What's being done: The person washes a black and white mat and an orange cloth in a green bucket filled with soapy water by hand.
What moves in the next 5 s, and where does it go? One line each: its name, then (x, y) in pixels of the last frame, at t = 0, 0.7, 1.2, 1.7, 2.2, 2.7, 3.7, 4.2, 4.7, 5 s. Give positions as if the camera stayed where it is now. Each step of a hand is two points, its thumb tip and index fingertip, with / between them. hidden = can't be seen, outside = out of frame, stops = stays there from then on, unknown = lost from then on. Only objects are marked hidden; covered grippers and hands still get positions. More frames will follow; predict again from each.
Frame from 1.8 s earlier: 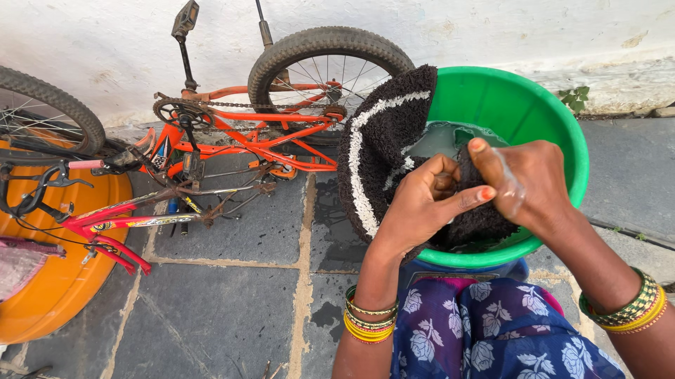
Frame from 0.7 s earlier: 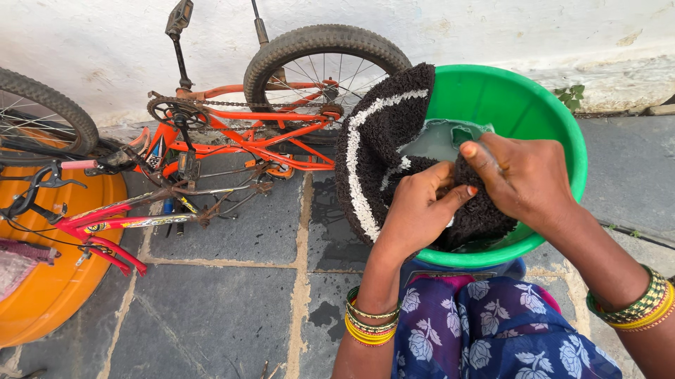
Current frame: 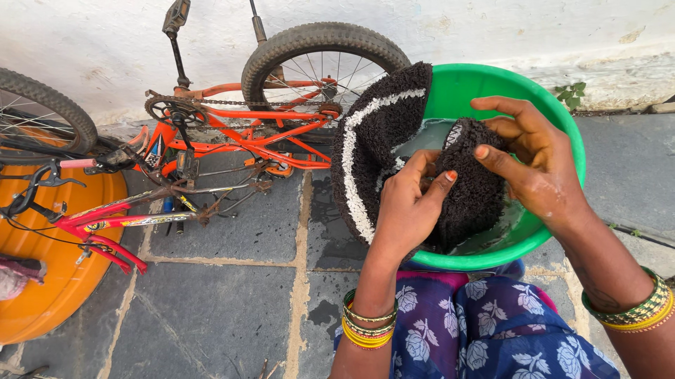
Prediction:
black and white shaggy mat: (422, 168) (423, 169) (424, 168) (423, 166) (419, 165) (426, 158) (410, 163) (413, 162) (405, 161) (412, 161)
left hand: (454, 173)/(448, 159) (448, 176)/(443, 157) (464, 183)/(451, 162) (450, 171)/(444, 155) (422, 148)/(407, 130) (498, 150)/(478, 116) (475, 195)/(491, 167) (469, 177)/(446, 170) (458, 164)/(446, 139) (450, 110)/(424, 102)
right hand: (478, 152)/(481, 106) (463, 169)/(454, 140) (462, 167)/(468, 150) (469, 148)/(461, 136) (446, 172)/(460, 144) (478, 158)/(477, 143) (478, 163)/(442, 147) (482, 138)/(475, 130) (465, 163)/(461, 138) (464, 151)/(455, 109)

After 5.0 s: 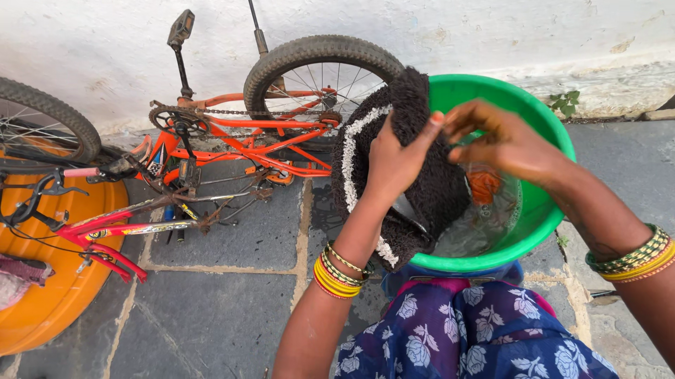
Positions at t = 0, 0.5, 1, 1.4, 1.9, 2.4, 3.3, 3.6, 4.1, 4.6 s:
black and white shaggy mat: (409, 168) (412, 170) (414, 174) (414, 175) (415, 174) (417, 166) (418, 165) (428, 166) (435, 178) (437, 174)
left hand: (444, 120)/(419, 112) (442, 151)/(418, 105) (439, 155)/(428, 123) (440, 158)/(431, 125) (437, 154)/(425, 125) (424, 134)/(396, 100) (435, 137)/(435, 133) (424, 126)/(424, 148) (464, 149)/(454, 148) (464, 163)/(442, 170)
right hand: (459, 159)/(450, 118) (447, 156)/(454, 151) (446, 156)/(457, 136) (461, 130)/(458, 138) (457, 147)/(454, 132) (452, 149)/(463, 133) (468, 142)/(476, 125) (480, 126)/(484, 96) (481, 109)/(488, 130) (499, 94)/(506, 117)

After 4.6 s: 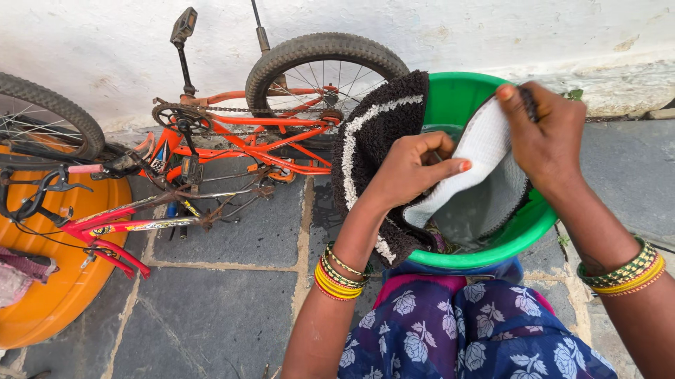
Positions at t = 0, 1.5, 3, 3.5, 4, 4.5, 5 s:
black and white shaggy mat: (438, 174) (434, 179) (432, 176) (431, 178) (431, 179) (425, 179) (433, 179)
left hand: (465, 163)/(443, 169) (455, 156)/(455, 142) (441, 150)/(440, 153) (440, 153)/(442, 152) (438, 156)/(441, 151) (449, 157)/(449, 144) (455, 152)/(446, 156)
right hand: (502, 93)/(509, 117) (470, 135)/(478, 127) (476, 132)/(477, 123) (474, 134)/(476, 124) (460, 147)/(469, 132) (466, 136)/(473, 128) (473, 126)/(488, 105)

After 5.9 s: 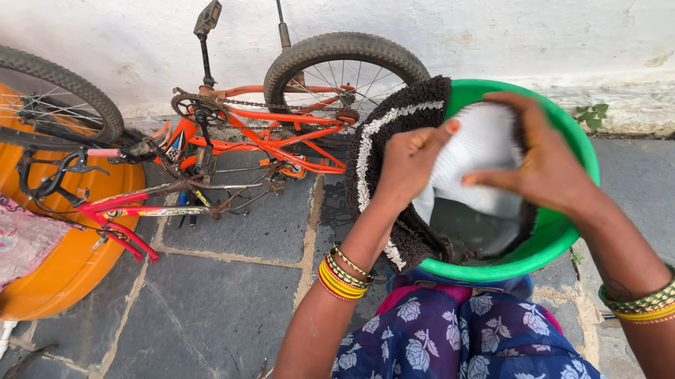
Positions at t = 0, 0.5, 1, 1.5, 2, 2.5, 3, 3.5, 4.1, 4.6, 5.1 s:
black and white shaggy mat: (438, 174) (451, 166) (455, 167) (461, 163) (456, 167) (452, 167) (450, 167) (455, 167) (434, 166) (435, 168) (441, 176)
left hand: (461, 135)/(442, 154) (479, 172)/(462, 130) (472, 155)/(460, 142) (469, 142)/(451, 142) (473, 150)/(452, 126) (463, 147)/(452, 129) (451, 133)/(437, 115) (472, 144)/(462, 147) (457, 150)/(461, 126) (453, 167)/(468, 133) (444, 164)/(459, 136)
right hand: (468, 175)/(493, 98) (500, 125)/(518, 102) (517, 110)/(532, 104) (556, 94)/(555, 84) (534, 101)/(531, 105) (518, 113)/(527, 101) (517, 112)/(524, 115) (520, 106)/(530, 114) (464, 182)/(466, 162) (470, 165)/(462, 157) (635, 150)/(634, 138)

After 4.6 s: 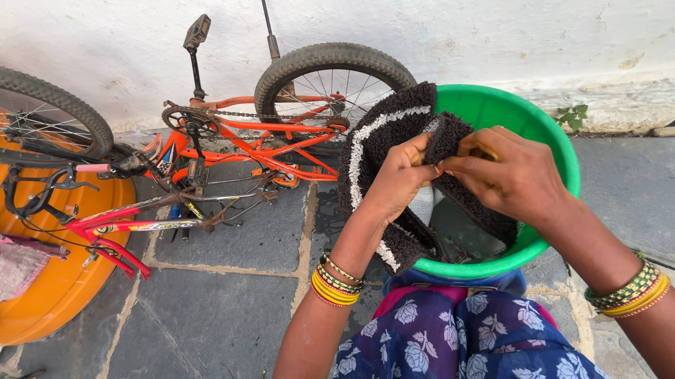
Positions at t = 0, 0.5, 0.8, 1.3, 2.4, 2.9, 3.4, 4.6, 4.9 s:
left hand: (442, 170)/(455, 137) (433, 167)/(446, 140) (430, 164)/(443, 136) (434, 167)/(448, 139) (407, 154)/(423, 136) (421, 164)/(436, 142) stops
right hand: (457, 167)/(449, 159) (612, 150)/(611, 139) (539, 234)/(544, 203) (519, 233)/(522, 201) (503, 171)/(491, 174) (486, 159)/(466, 139) (452, 192)/(435, 138) (449, 186)/(435, 139) (445, 194)/(427, 162)

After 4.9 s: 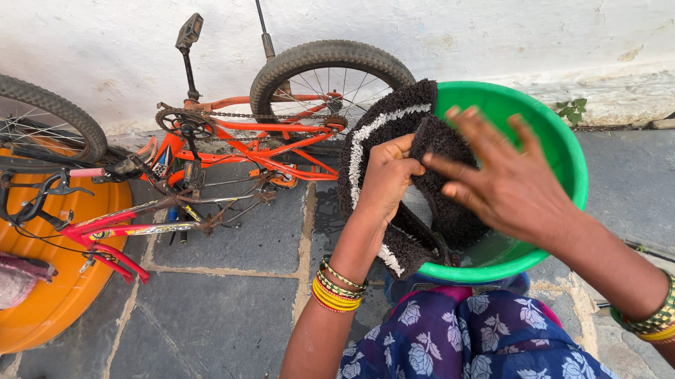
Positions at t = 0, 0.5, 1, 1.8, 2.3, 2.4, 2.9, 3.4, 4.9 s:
left hand: (423, 169)/(438, 145) (424, 169)/(438, 138) (427, 151)/(435, 134) (429, 171)/(443, 136) (429, 171)/(440, 136) (429, 171)/(440, 136) (429, 163)/(440, 134) (432, 154)/(436, 135) (456, 167)/(447, 156)
right hand: (444, 197)/(425, 164) (443, 194)/(425, 160) (432, 160)/(437, 132) (445, 145)/(461, 138) (452, 139)/(459, 153) (450, 131)/(460, 142) (450, 149)/(452, 129) (442, 167)/(447, 142) (480, 123)/(476, 123)

